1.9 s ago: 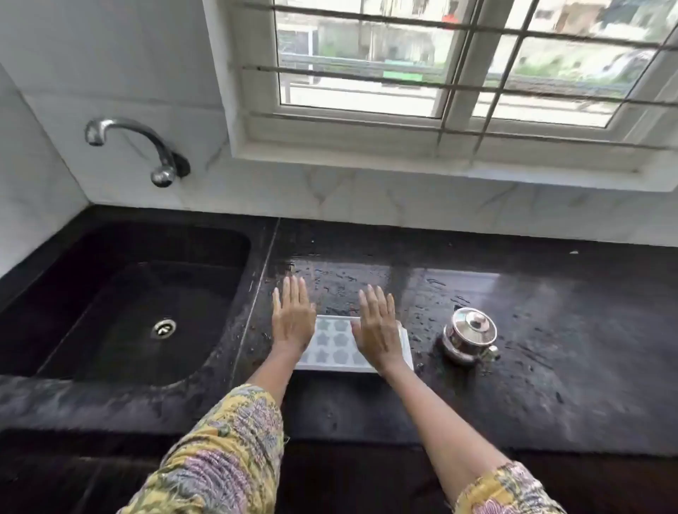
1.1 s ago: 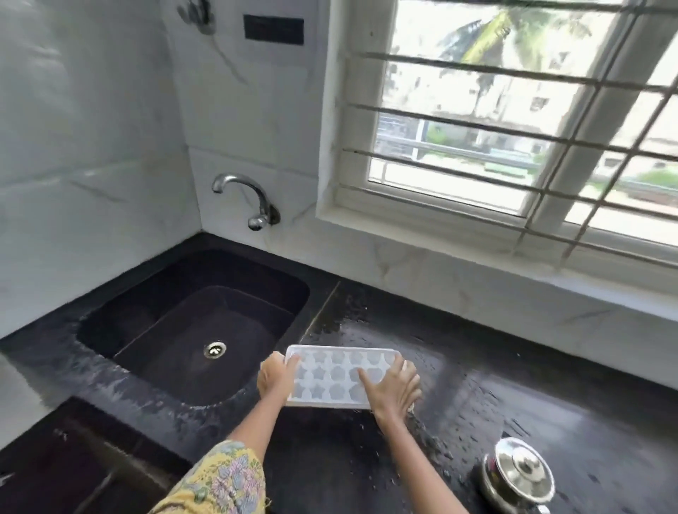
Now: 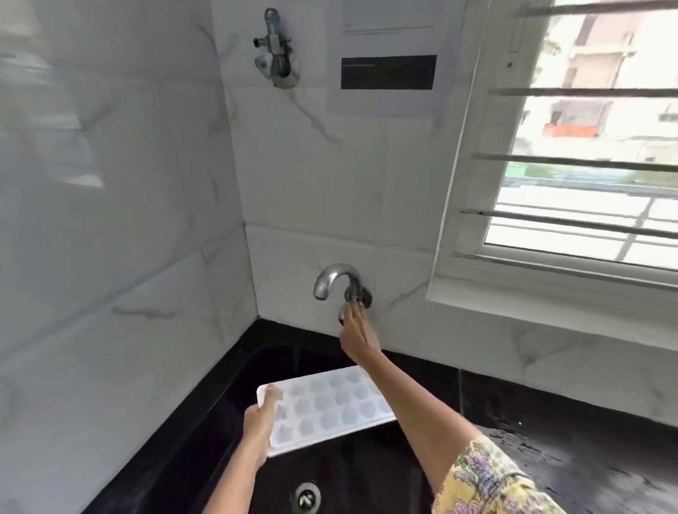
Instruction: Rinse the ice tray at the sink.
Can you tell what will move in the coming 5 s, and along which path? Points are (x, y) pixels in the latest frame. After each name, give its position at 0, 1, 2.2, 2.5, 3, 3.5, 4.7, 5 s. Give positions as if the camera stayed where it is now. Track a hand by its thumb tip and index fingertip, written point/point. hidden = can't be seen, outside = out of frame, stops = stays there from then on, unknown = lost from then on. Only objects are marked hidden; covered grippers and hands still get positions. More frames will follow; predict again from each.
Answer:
white ice cube tray: (331, 407) (330, 402) (364, 347) (365, 343) (347, 346) (344, 342) (321, 358) (312, 356)
left hand: (273, 389)/(275, 405) (279, 386)/(281, 403) (297, 336)/(318, 348) (299, 334)/(314, 345) (282, 332)/(294, 350) (271, 334)/(285, 351) (246, 354)/(261, 370) (237, 359)/(254, 374)
right hand: (352, 328)/(348, 304) (358, 350)/(354, 322) (317, 341)/(314, 318) (322, 342)/(313, 318) (309, 342)/(319, 333) (313, 336)/(315, 329) (308, 340)/(319, 331) (304, 348)/(316, 328)

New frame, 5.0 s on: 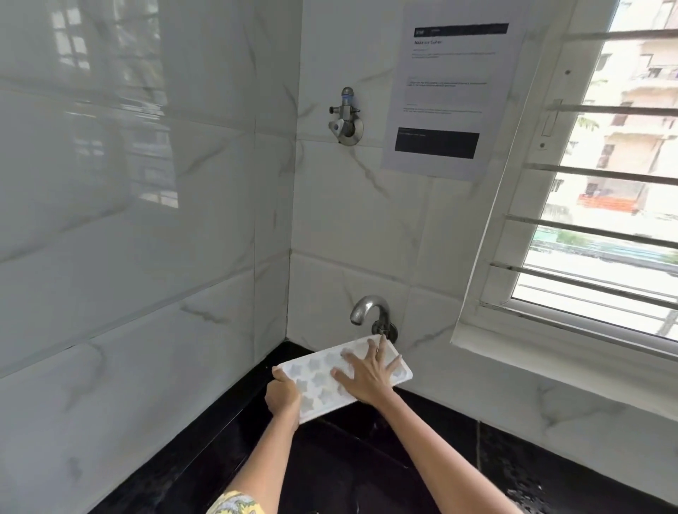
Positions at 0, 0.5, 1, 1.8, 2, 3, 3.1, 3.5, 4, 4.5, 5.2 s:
white ice cube tray: (341, 376) (337, 381) (330, 384) (323, 387) (310, 386) (319, 411) (315, 416) (301, 382) (312, 390) (308, 389) (312, 401)
left hand: (274, 368)/(285, 386) (268, 368)/(277, 386) (259, 373)/(267, 389) (253, 372)/(260, 386) (242, 376)/(250, 390) (281, 406)/(278, 405) (276, 399)/(271, 411) (246, 366)/(252, 380) (260, 375)/(257, 401) (259, 372)/(258, 399) (262, 384)/(261, 411)
right hand: (335, 368)/(346, 353) (334, 372)/(340, 359) (332, 369)/(353, 338) (334, 364)/(350, 339) (348, 361)/(358, 359) (375, 404)/(378, 388) (366, 400)/(375, 383) (358, 352)/(351, 352) (341, 374)/(349, 364) (338, 373)/(346, 363) (345, 377)/(356, 378)

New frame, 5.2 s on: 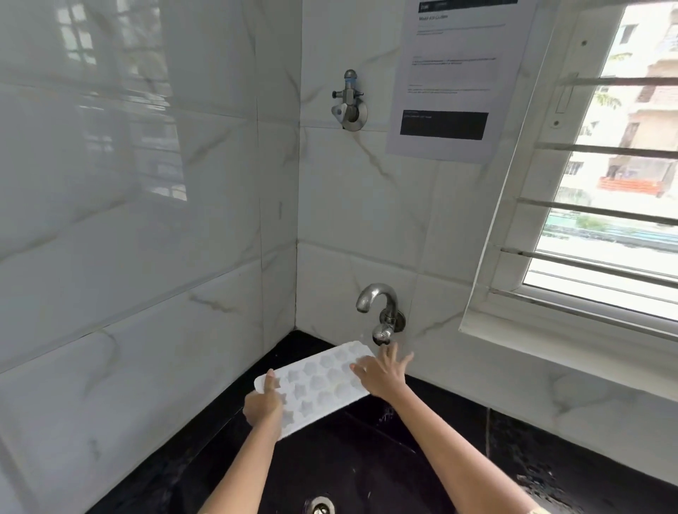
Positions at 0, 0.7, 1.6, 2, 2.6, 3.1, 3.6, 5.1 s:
white ice cube tray: (320, 387) (336, 367) (330, 367) (335, 367) (345, 357) (350, 355) (361, 346) (365, 347)
left hand: (271, 371)/(270, 397) (290, 350)/(291, 374) (285, 355)/(287, 381) (289, 352)/(288, 377) (302, 341)/(303, 367) (304, 340)/(304, 367) (317, 329)/(315, 355) (326, 326)/(324, 352)
right hand: (352, 364)/(364, 365) (356, 360)/(363, 347) (338, 362)/(354, 348) (353, 395)/(367, 374) (351, 360)/(358, 349) (344, 364)/(359, 348) (370, 370)/(358, 348) (349, 358)/(365, 319)

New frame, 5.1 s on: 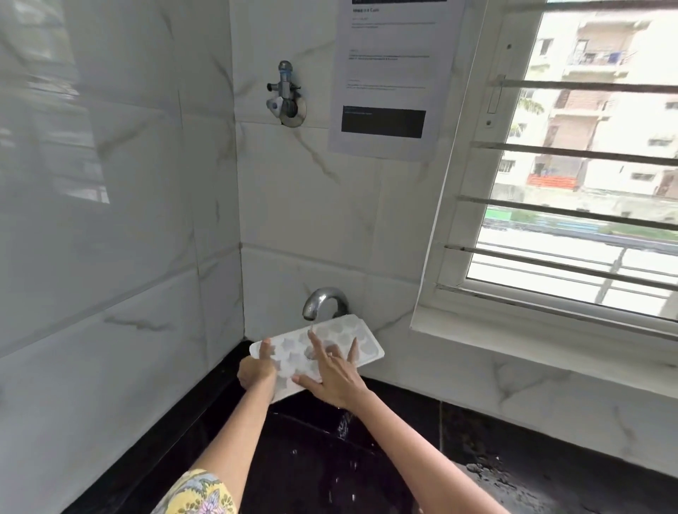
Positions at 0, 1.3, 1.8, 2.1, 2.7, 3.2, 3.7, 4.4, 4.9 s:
white ice cube tray: (316, 355) (336, 339) (345, 347) (337, 348) (318, 371) (276, 402) (271, 428) (279, 412) (276, 414)
left hand: (272, 337)/(272, 365) (284, 323)/(288, 342) (293, 331)/(296, 350) (287, 334)/(293, 354) (273, 340)/(276, 365) (267, 398)/(265, 386) (245, 403)/(229, 426) (252, 387)/(246, 406) (251, 389)/(243, 412)
right hand: (295, 372)/(313, 326) (294, 357)/(312, 340) (301, 359)/(321, 358) (309, 365)/(306, 358) (307, 366)/(303, 362) (333, 400)/(328, 404) (335, 356)/(329, 331) (336, 346)/(328, 329) (336, 348)/(328, 328)

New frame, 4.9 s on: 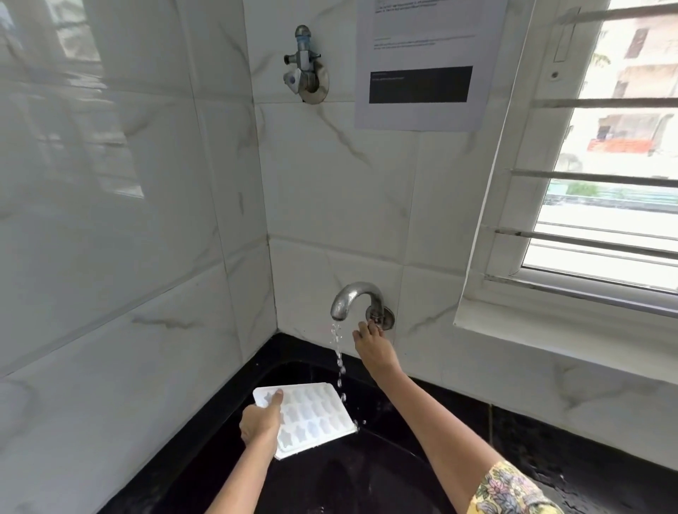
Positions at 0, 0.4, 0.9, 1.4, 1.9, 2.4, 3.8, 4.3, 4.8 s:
white ice cube tray: (307, 416) (297, 420) (313, 425) (349, 429) (315, 436) (326, 441) (327, 411) (331, 406) (329, 404)
left hand: (280, 390)/(273, 412) (268, 410)/(265, 431) (291, 426)/(300, 450) (328, 405)/(336, 413) (292, 414)/(302, 426) (302, 422)/(313, 430) (302, 389)/(311, 403) (305, 383)/(313, 394) (305, 383)/(314, 393)
right hand: (370, 346)/(361, 325) (355, 370)/(371, 340) (332, 431)/(327, 420) (339, 392)/(350, 374) (315, 392)/(324, 360) (320, 396)/(331, 357) (312, 402)/(329, 363) (308, 393)/(338, 388) (313, 399)/(338, 379)

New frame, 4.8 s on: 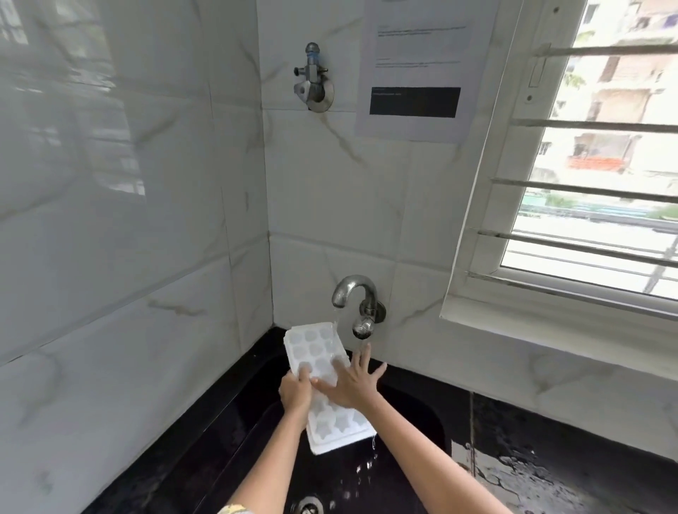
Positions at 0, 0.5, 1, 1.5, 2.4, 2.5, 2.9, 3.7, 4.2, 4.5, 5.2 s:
white ice cube tray: (327, 386) (319, 361) (321, 363) (298, 350) (302, 361) (311, 370) (334, 374) (332, 388) (311, 399) (330, 384) (334, 380)
left hand: (306, 366)/(313, 376) (299, 344)/(302, 355) (299, 345)/(301, 356) (277, 335)/(281, 345) (283, 361)/(286, 368) (290, 370)/(298, 383) (353, 351)/(338, 350) (281, 372)/(285, 390) (248, 368)/(257, 393) (281, 376)/(296, 378) (291, 374)/(277, 375)
right hand: (314, 379)/(335, 364) (320, 367)/(335, 349) (319, 373)/(335, 351) (307, 381)/(326, 356) (338, 369)/(348, 354) (348, 360)/(350, 355) (372, 346)/(373, 346) (290, 385)/(295, 362) (345, 381)/(354, 379) (385, 386)/(362, 367) (380, 348)/(371, 363)

